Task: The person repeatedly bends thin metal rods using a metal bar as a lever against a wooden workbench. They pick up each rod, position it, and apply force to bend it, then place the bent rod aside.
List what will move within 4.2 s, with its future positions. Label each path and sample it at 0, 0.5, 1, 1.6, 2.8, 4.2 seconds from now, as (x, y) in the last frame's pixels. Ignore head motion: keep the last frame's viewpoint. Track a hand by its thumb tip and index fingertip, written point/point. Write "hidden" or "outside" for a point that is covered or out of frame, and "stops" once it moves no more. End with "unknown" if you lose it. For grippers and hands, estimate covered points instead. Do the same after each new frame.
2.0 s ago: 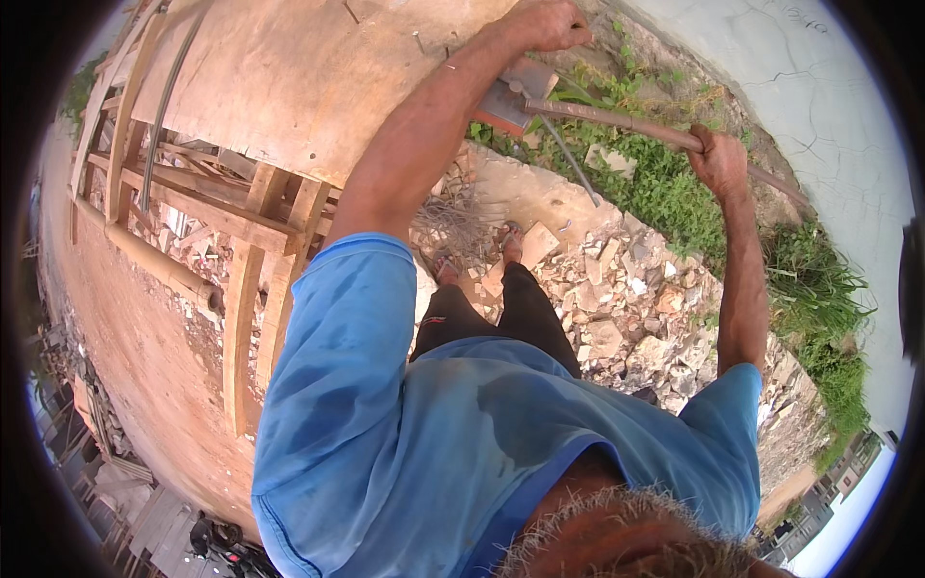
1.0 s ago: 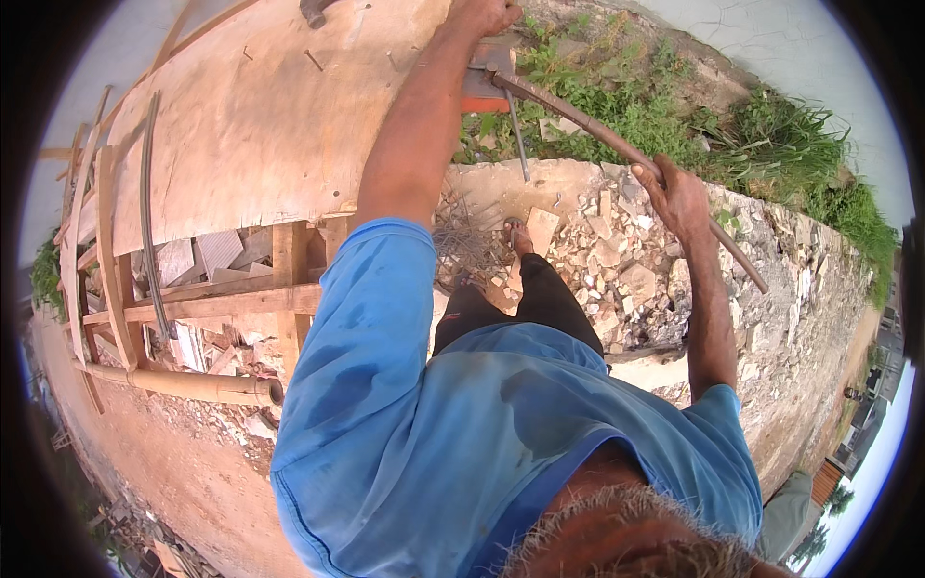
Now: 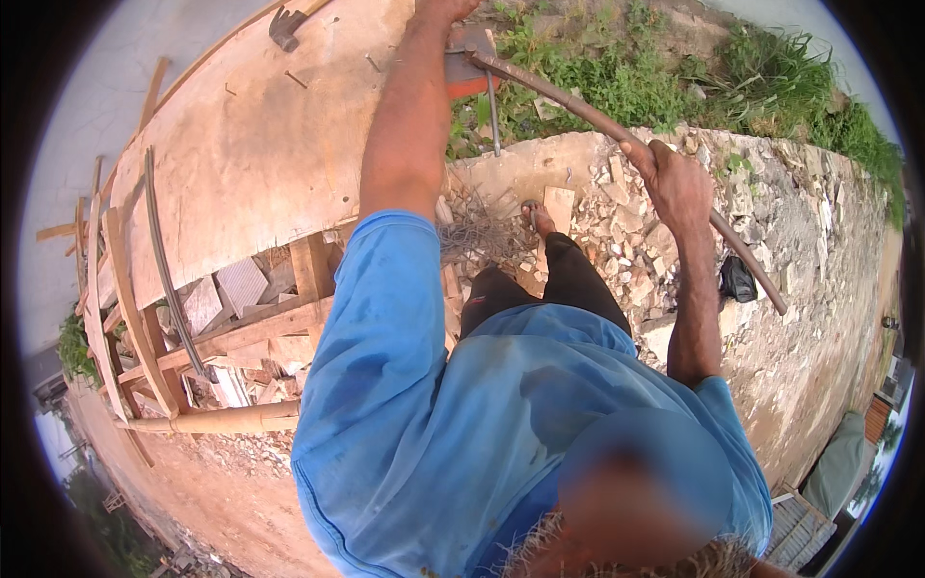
rusty metal bending bar: (640, 149) (634, 139) (624, 79) (659, 148) hidden (600, 10)
thin metal rod: (493, 104) (484, 106) (458, 72) (524, 163) hidden hidden
left hand: outside outside outside (512, 179)/(504, 181) (179, 294)/(183, 297) (315, 64)/(294, 62)
right hand: (624, 148)/(653, 170) (627, 153)/(655, 162) (620, 96)/(628, 113) (657, 161)/(669, 172) (632, 208)/(648, 215) (598, 37)/(595, 38)

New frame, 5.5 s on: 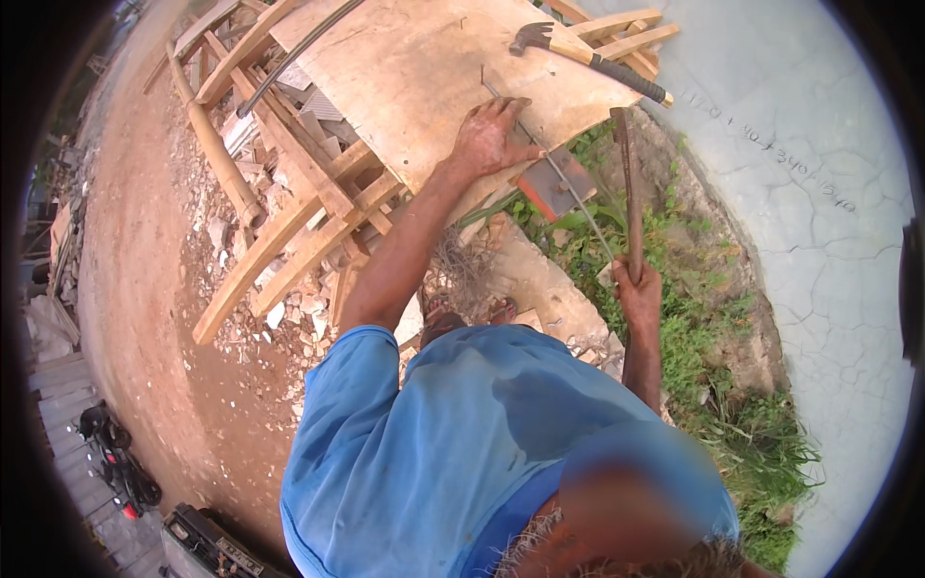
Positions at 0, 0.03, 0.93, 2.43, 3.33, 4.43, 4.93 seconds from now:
rusty metal bending bar: (634, 238) (634, 238) (647, 263) (671, 230) (686, 237) (605, 346) (575, 360)
thin metal rod: (551, 162) (550, 161) (557, 167) (580, 219) (598, 230) (524, 229) (510, 219)
left hand: (541, 149)/(522, 98) (540, 150)/(523, 97) (551, 143)/(547, 96) (544, 141)/(536, 97) (616, 331)/(620, 352) (477, 273)/(473, 286) (461, 235)/(463, 246)
right hand: (617, 263)/(617, 259) (617, 262)/(617, 259) (620, 282)/(620, 286) (677, 237)/(682, 234) (684, 244)/(691, 244) (592, 318)/(609, 332) (570, 312)/(586, 329)

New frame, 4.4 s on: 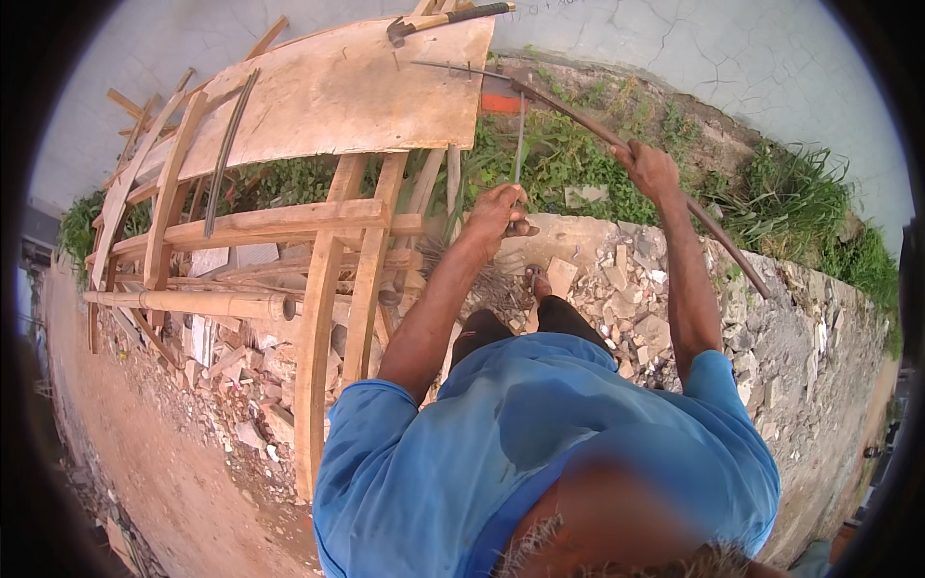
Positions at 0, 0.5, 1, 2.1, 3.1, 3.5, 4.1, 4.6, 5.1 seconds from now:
rusty metal bending bar: (639, 162) (634, 191) (627, 196) (564, 117) (541, 83) (536, 87) (597, 103) (592, 77) (593, 83)
thin metal rod: (522, 123) (506, 126) (505, 118) (533, 85) (469, 75) (463, 83) stops
left hand: (519, 186)/(525, 200) (482, 173)/(489, 183) (473, 178)/(480, 191) (547, 192)/(547, 201) (440, 102)/(433, 99) (442, 107)/(436, 102) (449, 98)/(443, 94) stops
right hand: (614, 150)/(631, 156) (598, 159)/(617, 169) (595, 175)/(612, 180) (533, 120)/(527, 118) (525, 91)/(533, 99) (522, 96)/(531, 103) (601, 111)/(605, 114) (597, 83)/(600, 78) (597, 86)/(599, 82)

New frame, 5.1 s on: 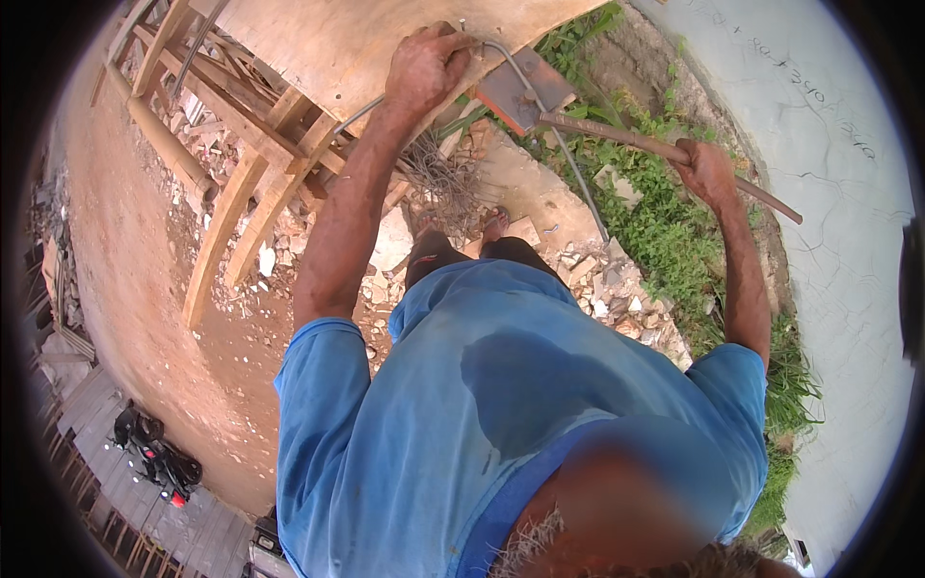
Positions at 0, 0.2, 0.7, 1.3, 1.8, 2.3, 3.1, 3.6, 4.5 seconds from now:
rusty metal bending bar: (671, 152) (672, 153) (637, 230) (661, 245) (589, 296) (580, 306) (545, 322) (512, 322) (642, 181)
thin metal rod: (503, 51) (506, 54) (513, 47) (523, 55) (532, 59) (521, 66) (529, 67) (528, 63) (559, 28)
left hand: (465, 52)/(472, 42) (465, 52)/(471, 40) (471, 43)/(475, 30) (475, 45)/(486, 36) (485, 50)/(495, 33) (493, 96)/(503, 84) (495, 149)/(532, 130) (491, 140)/(523, 120) (520, 66)/(521, 76)
right hand: (670, 159)/(678, 157) (671, 157)/(680, 157) (632, 229)/(640, 228) (678, 326)/(690, 332) (576, 367)/(583, 383) (559, 357)/(569, 380) (512, 363)/(515, 392) (480, 364)/(484, 390) (540, 247)/(549, 249)

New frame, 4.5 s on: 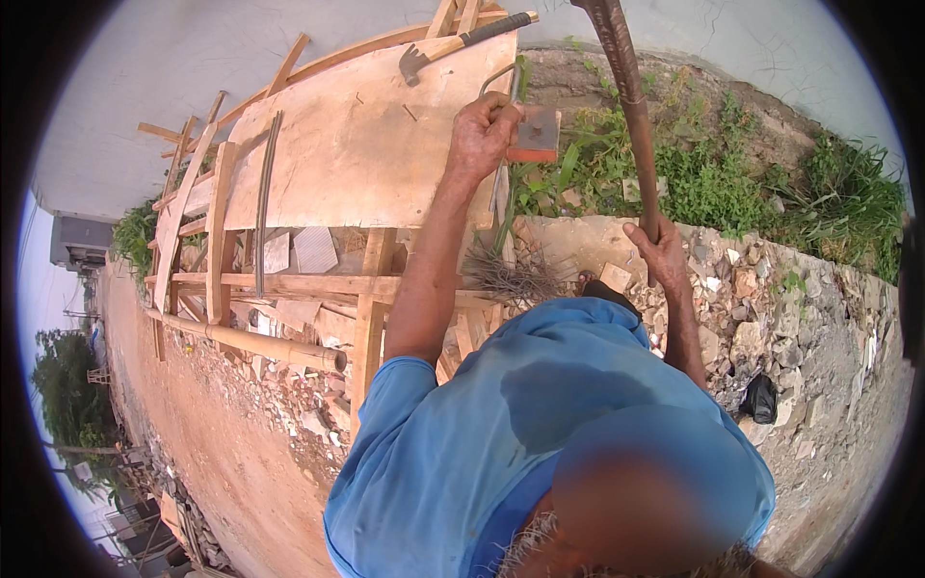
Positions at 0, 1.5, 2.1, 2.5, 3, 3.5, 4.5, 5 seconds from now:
rusty metal bending bar: (637, 123) (597, 79) (613, 65) (635, 55) (612, 51) (596, 31) (602, 36) (631, 72)
thin metal rod: (513, 72) (473, 111) (489, 107) (503, 102) (491, 50) (496, 37) (534, 61) (469, 103)
left hand: (516, 109)/(521, 118) (469, 121)/(468, 129) (593, 185)/(583, 155) (611, 170)/(610, 149) (502, 53)/(506, 62) (491, 25)/(508, 51) (524, 61)/(529, 77) (582, 159)/(568, 147)
right hand: (628, 224)/(634, 226) (591, 108)/(590, 117) (603, 90)/(595, 100) (627, 72)/(614, 87) (596, 64)/(578, 57) (568, 41)/(569, 54) (581, 43)/(582, 42) (609, 97)/(604, 96)

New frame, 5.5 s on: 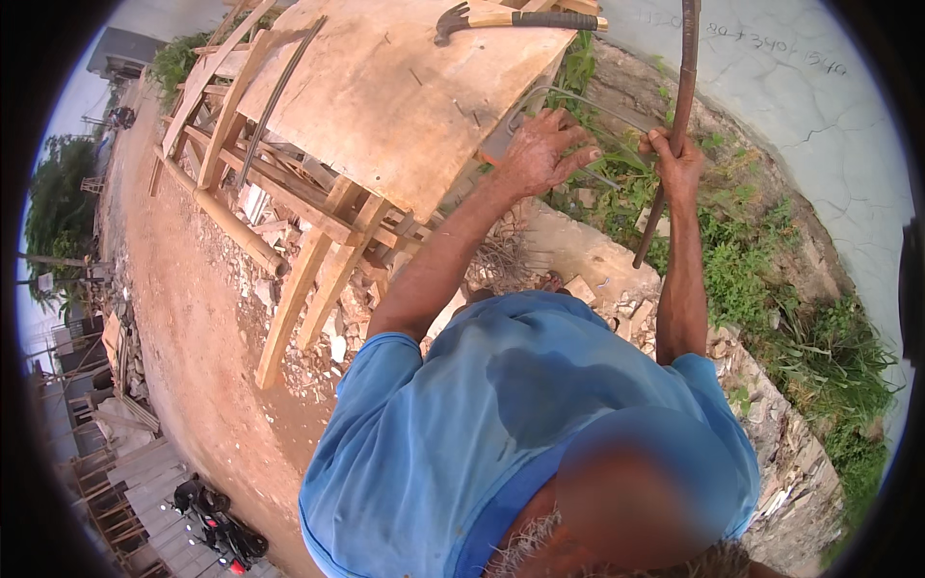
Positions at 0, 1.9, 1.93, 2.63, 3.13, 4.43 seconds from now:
rusty metal bending bar: (679, 127) (657, 141) (658, 144) (685, 159) (660, 257) (671, 258)
thin metal rod: (526, 98) (598, 123) (599, 123) (602, 114) (610, 116) (619, 118)
left hand: (589, 150)/(582, 133) (600, 118)/(574, 113) (600, 119)/(574, 114) (596, 102)/(573, 96) (605, 96)/(602, 86) (606, 99)/(595, 90)
right hand: (653, 133)/(652, 130) (661, 139)/(686, 142) (662, 140)/(686, 143) (725, 163)/(734, 164) (672, 298)/(693, 309) (686, 294)/(706, 308)

